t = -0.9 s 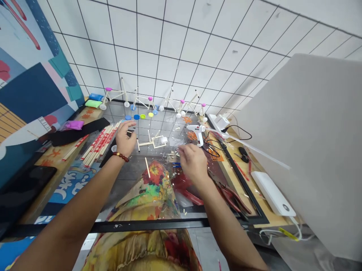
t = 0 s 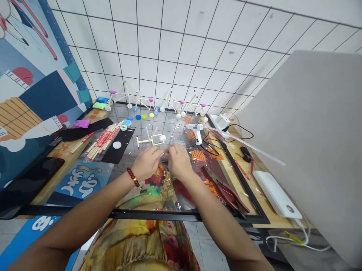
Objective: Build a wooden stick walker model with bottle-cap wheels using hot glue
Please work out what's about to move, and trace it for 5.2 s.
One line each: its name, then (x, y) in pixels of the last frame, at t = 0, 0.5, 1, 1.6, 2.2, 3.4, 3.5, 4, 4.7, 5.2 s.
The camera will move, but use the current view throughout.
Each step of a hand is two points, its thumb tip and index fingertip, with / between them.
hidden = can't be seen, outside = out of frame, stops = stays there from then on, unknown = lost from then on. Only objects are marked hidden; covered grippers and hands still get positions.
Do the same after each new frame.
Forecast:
short wooden stick: (152, 157) (161, 152) (158, 147) (158, 149) (161, 150) (155, 156) (163, 152) (169, 122) (167, 139) (167, 137)
left hand: (160, 156)/(166, 153) (159, 154)/(160, 158) (153, 147)/(150, 143) (152, 147)/(150, 150) (155, 153)/(151, 153) (153, 149)/(153, 154) (151, 147)/(152, 151) (154, 153)/(155, 153) stops
right hand: (166, 154)/(164, 154) (166, 150)/(163, 150) (167, 150)/(164, 149) (165, 151)/(165, 151) (167, 151)/(166, 149) (156, 158)/(158, 160) (161, 152)/(163, 156) (167, 127)/(169, 129) (165, 142)/(167, 140) (166, 139)/(168, 138)

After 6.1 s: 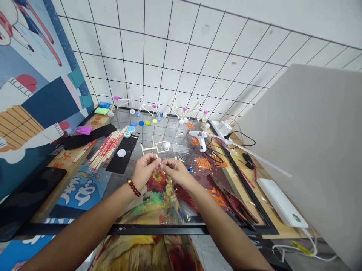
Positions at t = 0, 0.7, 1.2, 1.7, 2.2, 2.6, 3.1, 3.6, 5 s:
short wooden stick: (158, 159) (176, 124) (171, 114) (166, 106) (164, 168) (146, 191) (147, 191) (147, 188) (148, 185)
plain white bottle cap: (121, 153) (121, 153) (121, 153) (121, 153) (121, 153) (121, 153) (125, 155) (131, 157) (128, 155)
left hand: (163, 160)/(158, 162) (160, 157)/(161, 164) (159, 157)/(161, 167) (161, 160)/(163, 164) (124, 147)/(127, 145) (119, 150)/(116, 144) (125, 155)/(128, 151) (135, 157)/(133, 155) (139, 122)/(139, 123)
right hand: (158, 166)/(160, 170) (172, 129)/(175, 130) (160, 113)/(162, 115) (164, 110)/(166, 113) (172, 171)/(167, 170) (159, 191)/(152, 188) (159, 191)/(152, 189) (158, 187)/(154, 187) (160, 187)/(154, 185)

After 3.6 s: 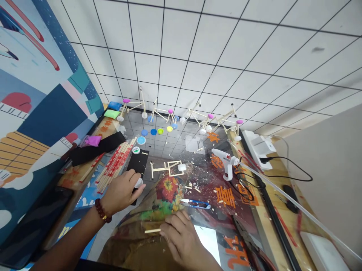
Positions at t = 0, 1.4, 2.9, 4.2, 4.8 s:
dark blue bottle cap: (153, 132) (151, 129) (129, 157) hidden (131, 172)
medium blue bottle cap: (144, 132) hidden (135, 150) hidden (137, 169)
light blue bottle cap: (141, 140) (141, 140) (141, 140) hidden (144, 164)
left hand: (142, 184)/(141, 178) (150, 133)/(150, 134) (135, 148)/(138, 149) (136, 137)/(137, 138) (139, 164)/(144, 159)
right hand: (166, 232)/(161, 230) (168, 229)/(161, 227) (162, 224)/(162, 224) (167, 229)/(161, 228) (167, 229)/(161, 228)

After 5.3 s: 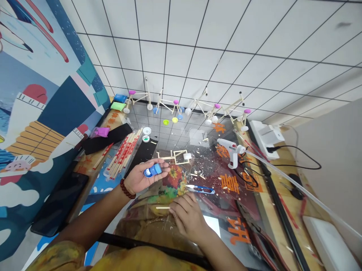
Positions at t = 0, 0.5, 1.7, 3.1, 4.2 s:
short wooden stick: (163, 208) (178, 197) (180, 194) (173, 211) (168, 222)
dark blue bottle cap: (148, 172) (160, 187) (163, 190) (165, 197) hidden
medium blue bottle cap: (153, 171) (163, 185) (167, 187) hidden hidden
light blue bottle cap: (157, 169) (167, 186) (178, 189) hidden hidden
left hand: (155, 163)/(161, 162) (161, 170)/(173, 171) (170, 193)/(175, 175) (176, 198)/(181, 200) (145, 140)/(143, 136)
right hand: (174, 210)/(169, 209) (171, 204)/(176, 190) (176, 194)/(178, 185) (171, 209)/(172, 194) (173, 215)/(167, 206)

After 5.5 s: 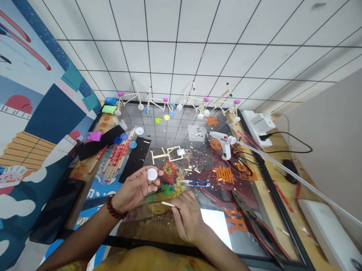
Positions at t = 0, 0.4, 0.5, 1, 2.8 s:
plain white bottle cap: (152, 174) (163, 189) (166, 195) (162, 191) (155, 187)
left hand: (150, 173)/(157, 170) (165, 187)/(170, 184) (168, 198)/(172, 195) (163, 193)/(170, 190) (158, 191)/(162, 186)
right hand: (176, 208)/(171, 207) (177, 204)/(173, 203) (176, 205)/(171, 203) (175, 206)/(169, 202) (168, 204)/(166, 202)

